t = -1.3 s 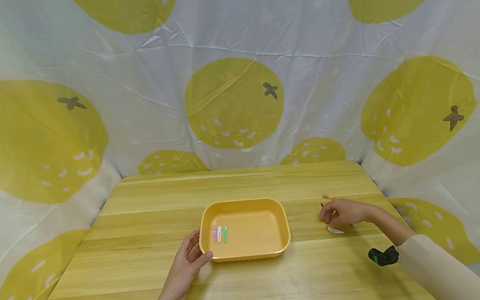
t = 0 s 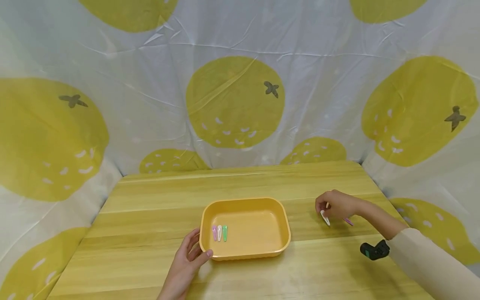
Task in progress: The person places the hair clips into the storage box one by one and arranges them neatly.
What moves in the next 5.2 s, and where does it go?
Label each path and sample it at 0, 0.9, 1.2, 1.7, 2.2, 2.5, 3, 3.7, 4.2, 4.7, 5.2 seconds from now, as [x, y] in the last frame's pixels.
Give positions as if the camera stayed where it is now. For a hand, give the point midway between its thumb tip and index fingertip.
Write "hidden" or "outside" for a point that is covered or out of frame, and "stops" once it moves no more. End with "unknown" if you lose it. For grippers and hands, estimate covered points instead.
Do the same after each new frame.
white hair clip: [325, 218] [289, 195] [275, 197] [260, 203] [244, 213] [237, 217] [231, 228] [230, 234] stops
right hand: [317, 215] [281, 193] [267, 194] [250, 200] [238, 210] [231, 213] [225, 223] [224, 229] stops

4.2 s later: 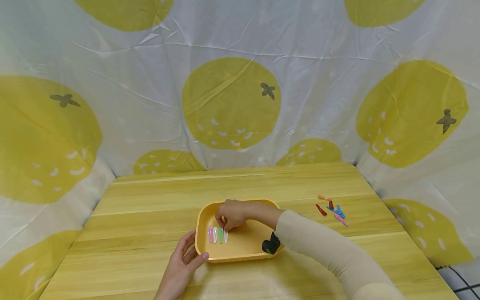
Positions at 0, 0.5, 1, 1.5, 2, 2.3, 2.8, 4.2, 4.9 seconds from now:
right hand: [220, 231] [220, 232] [220, 230] [225, 224] [239, 213] [248, 207] [265, 198] [323, 208] [333, 219]

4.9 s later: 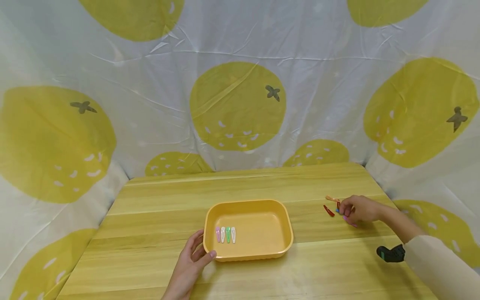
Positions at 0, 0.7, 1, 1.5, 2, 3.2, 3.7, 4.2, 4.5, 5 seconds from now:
pink hair clip: [349, 221] [348, 214] [343, 208] [331, 204] [316, 202] [278, 198] [267, 201] [254, 208] [249, 214] [243, 226]
right hand: [340, 220] [339, 216] [338, 209] [325, 205] [310, 202] [272, 197] [262, 200] [248, 206] [243, 212] [237, 224]

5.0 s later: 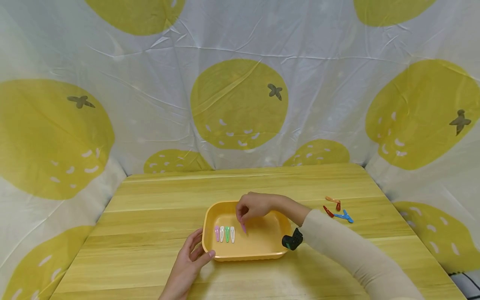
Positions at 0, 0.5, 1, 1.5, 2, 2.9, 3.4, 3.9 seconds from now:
pink hair clip: [243, 226] [239, 235] stops
right hand: [236, 223] [233, 231] [232, 232] [232, 232] [236, 227] [254, 211] [265, 206] [280, 200]

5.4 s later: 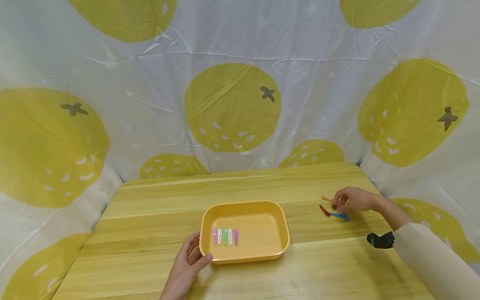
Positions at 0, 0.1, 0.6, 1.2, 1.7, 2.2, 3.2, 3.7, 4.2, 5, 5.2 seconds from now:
blue hair clip: [346, 217] [346, 217] [344, 211] [342, 203] [331, 197] [316, 196] [299, 197] [288, 198] [272, 201] [245, 219] [241, 224]
right hand: [333, 211] [335, 212] [339, 215] [338, 208] [327, 198] [312, 198] [295, 199] [283, 200] [265, 202] [239, 219] [235, 223]

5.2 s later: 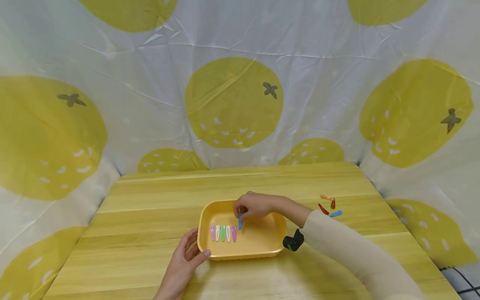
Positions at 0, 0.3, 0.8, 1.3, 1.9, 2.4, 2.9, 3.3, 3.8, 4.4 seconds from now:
blue hair clip: [240, 222] [237, 228] [240, 233] stops
right hand: [234, 220] [231, 227] [235, 230] [234, 231] [234, 231] [235, 229] [238, 223] [242, 218] [247, 215] [256, 210]

